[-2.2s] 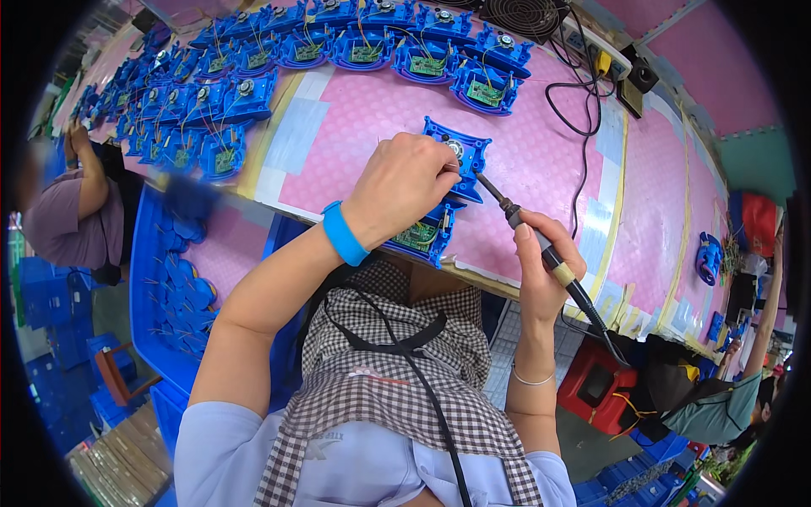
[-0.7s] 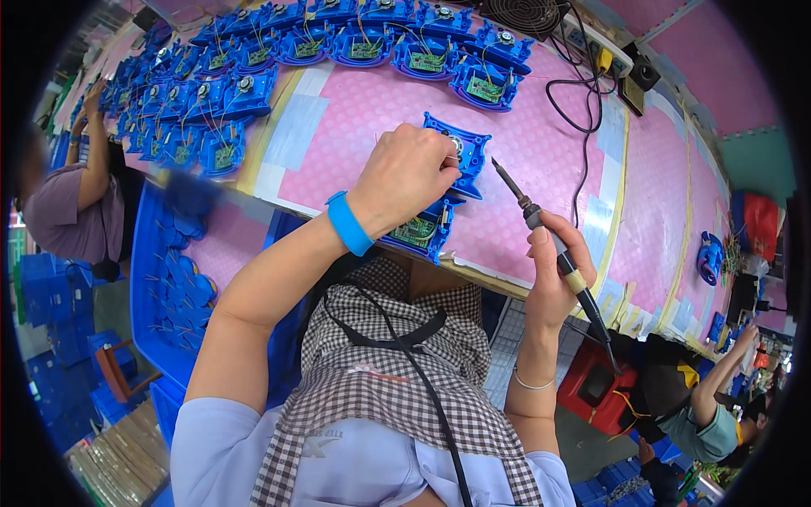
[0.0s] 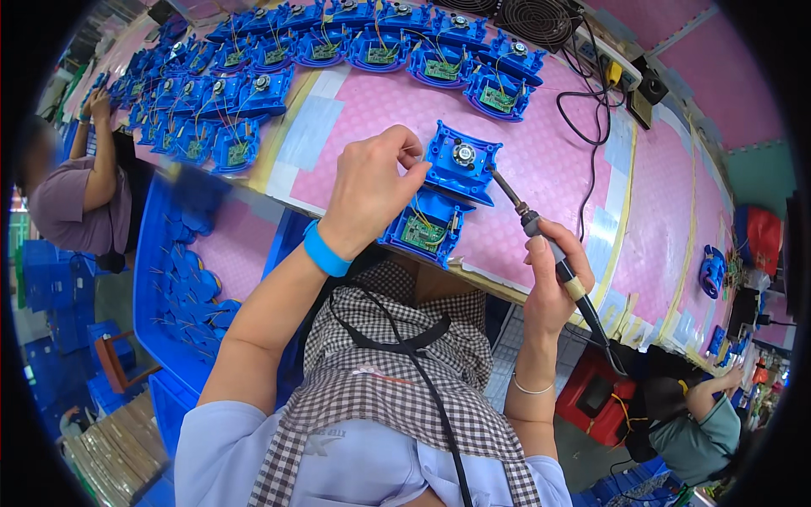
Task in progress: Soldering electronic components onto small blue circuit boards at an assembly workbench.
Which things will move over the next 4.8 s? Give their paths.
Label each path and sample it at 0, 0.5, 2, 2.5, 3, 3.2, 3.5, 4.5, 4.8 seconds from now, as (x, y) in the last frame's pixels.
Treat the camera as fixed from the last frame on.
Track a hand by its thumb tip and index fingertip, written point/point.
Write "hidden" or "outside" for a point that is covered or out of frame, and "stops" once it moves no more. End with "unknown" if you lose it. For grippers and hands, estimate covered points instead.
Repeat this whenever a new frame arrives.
soldering iron: (555, 256) (535, 248) (357, 190) (635, 255) (705, 282) (638, 218) (535, 233) (595, 177) (574, 209)
blue housing half with speaker: (463, 161) (463, 161) (343, 112) hidden hidden hidden hidden (315, 87) (315, 87)
blue housing half with circuit board: (424, 228) (424, 228) (320, 178) hidden hidden hidden hidden (285, 142) (285, 142)
blue housing half with speaker: (712, 271) (712, 271) (712, 271) (712, 271) (711, 268) (641, 190) (518, 192) (536, 153) (547, 152)
blue housing half with circuit board: hidden hidden hidden hidden hidden hidden hidden (485, 217) (448, 219)
left hand: (424, 165)/(414, 153) (447, 169)/(445, 162) (250, 193)/(259, 188) (241, 172)/(232, 149) (239, 161)/(259, 174) (279, 146)/(287, 145) (389, 188)/(387, 175) (461, 213)/(419, 219) (421, 217)/(391, 227)
right hand: (533, 239)/(540, 221) (508, 226)/(514, 211) (336, 205)/(350, 169) (613, 220)/(631, 235) (705, 269)/(708, 271) (620, 211)/(650, 211) (483, 230)/(532, 214) (575, 145)/(594, 161) (554, 195)/(569, 204)

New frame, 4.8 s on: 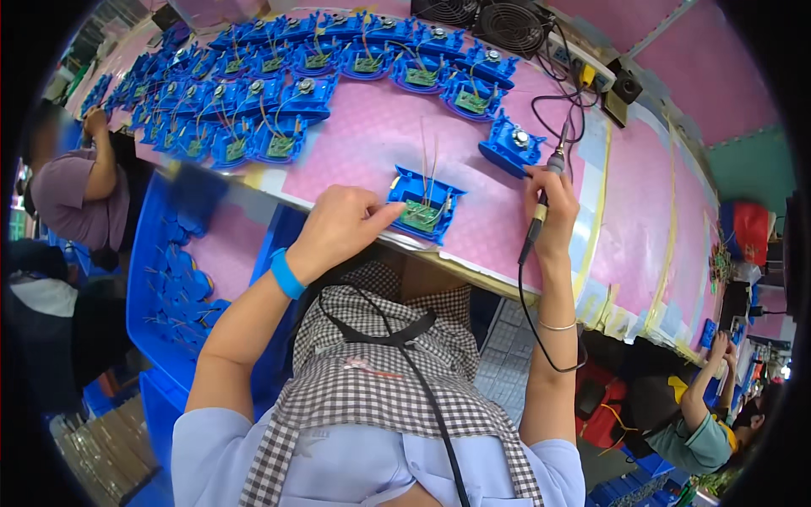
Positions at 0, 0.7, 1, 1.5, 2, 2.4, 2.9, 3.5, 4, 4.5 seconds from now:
soldering iron: (544, 199) (562, 246) (526, 251) (513, 247) (541, 245) (534, 243) (545, 243) (538, 244) (535, 244) (540, 249)
blue housing half with speaker: (513, 146) (455, 165) stops
blue housing half with circuit board: (422, 209) (424, 225) stops
left hand: (398, 211)/(372, 222) (359, 146)/(378, 146) (423, 165)/(432, 158) (426, 166)/(428, 160) (442, 174)/(449, 165) (450, 176)/(457, 169) (436, 164)/(419, 159) (450, 170)/(447, 164) (449, 185)/(448, 175) (450, 183)/(448, 176)
right hand: (524, 187)/(539, 194) (540, 236)/(547, 221) (515, 235)/(509, 221) (493, 230)/(493, 215) (522, 230)/(523, 216) (514, 229)/(516, 215) (526, 225)/(527, 215) (520, 226)/(521, 215) (516, 226)/(516, 215) (522, 231)/(523, 220)

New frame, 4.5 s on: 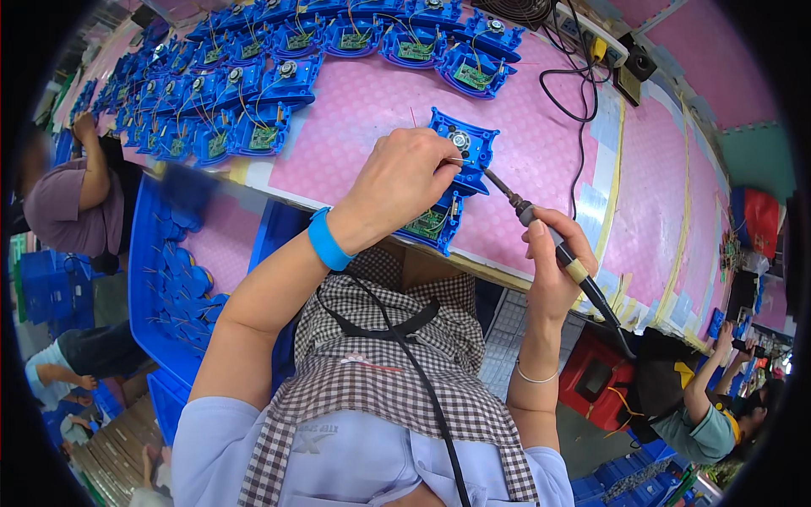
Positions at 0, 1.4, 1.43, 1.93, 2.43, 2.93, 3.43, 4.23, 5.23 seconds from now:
soldering iron: (554, 243) (537, 237) (534, 236) (542, 237) (581, 257) (509, 221) (436, 172) hidden (479, 255)
blue housing half with speaker: (461, 150) (461, 150) (461, 150) (461, 150) (468, 154) (452, 147) (335, 84) stops
blue housing half with speaker: hidden hidden hidden hidden hidden hidden hidden (250, 238) (483, 154)
blue housing half with circuit board: hidden hidden hidden hidden hidden hidden hidden (253, 259) (437, 213)
left hand: (454, 168)/(452, 159) (441, 153)/(436, 148) (441, 154)/(436, 149) (439, 156)/(436, 149) (457, 162)/(452, 157) (434, 149)/(433, 141) (151, 299)/(163, 304) (233, 256)/(233, 227) (423, 203)/(392, 208)
right hand: (534, 223)/(535, 210) (514, 216)/(521, 199) (511, 215)/(517, 198) (518, 215)/(523, 198) (573, 242)/(572, 218) (443, 256)/(490, 221) (391, 140)/(414, 130) (544, 210)/(564, 210) (439, 250)/(460, 256)

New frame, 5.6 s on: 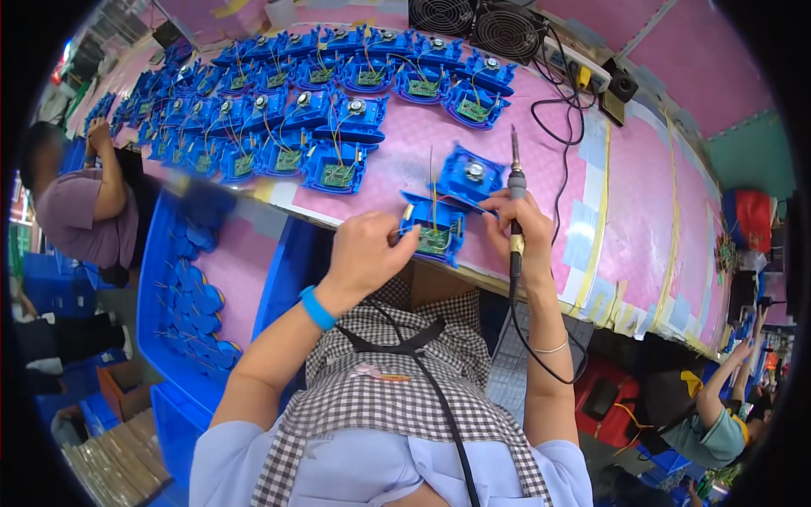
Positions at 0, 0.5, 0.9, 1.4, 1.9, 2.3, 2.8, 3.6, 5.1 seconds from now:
soldering iron: (517, 218) (546, 255) (543, 255) (558, 260) (545, 254) (536, 249) (531, 247) (544, 249) (550, 255)
left hand: (414, 230)/(388, 239) (417, 171)/(432, 159) (447, 184)/(448, 183) (448, 180)/(445, 173) (414, 166)/(415, 154) (442, 172)/(443, 166) (448, 169)/(448, 168) (464, 179)/(464, 179) (463, 187)/(462, 183)
right hand: (488, 218)/(506, 223) (531, 244)/(535, 228) (526, 241)/(526, 227) (543, 243)/(541, 227) (525, 241)/(528, 226) (518, 231)/(517, 219) (513, 228)/(513, 216) (525, 231)/(526, 219) (530, 238)/(533, 225)

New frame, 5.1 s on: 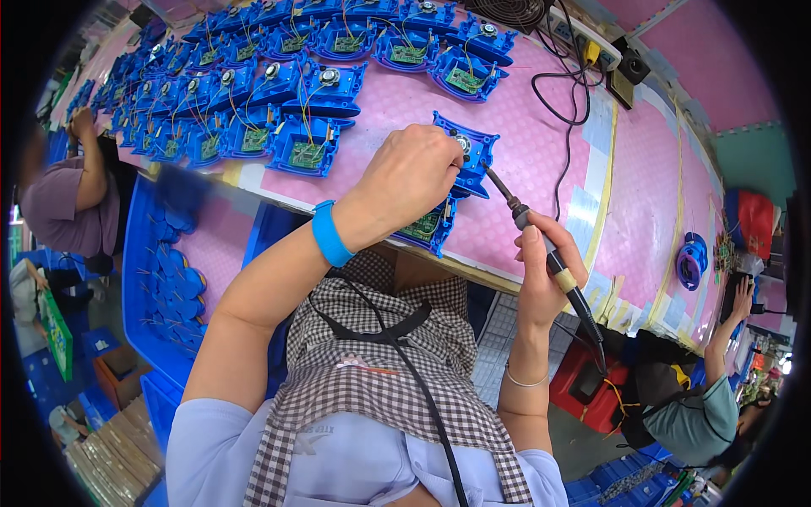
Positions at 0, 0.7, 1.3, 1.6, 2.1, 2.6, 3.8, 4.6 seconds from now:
soldering iron: (547, 251) (551, 255) (533, 244) (529, 241) (537, 244) (543, 252) (641, 281) (679, 270)
blue plastic toy housing: (692, 261) (692, 261) (692, 261) (692, 261) (692, 261) (692, 261) (692, 261) (683, 244)
left hand: (451, 167)/(451, 163) (452, 167)/(451, 163) (443, 159)/(438, 148) (445, 161)/(438, 152) (447, 162)/(442, 153) (448, 162)/(441, 154) (300, 114)/(298, 87) unknown
right hand: (526, 230)/(531, 216) (529, 233)/(534, 219) (511, 223)/(515, 209) (508, 219)/(510, 205) (517, 221)/(520, 207) (520, 228)/(525, 213) (644, 257)/(645, 236) (675, 247)/(687, 248)

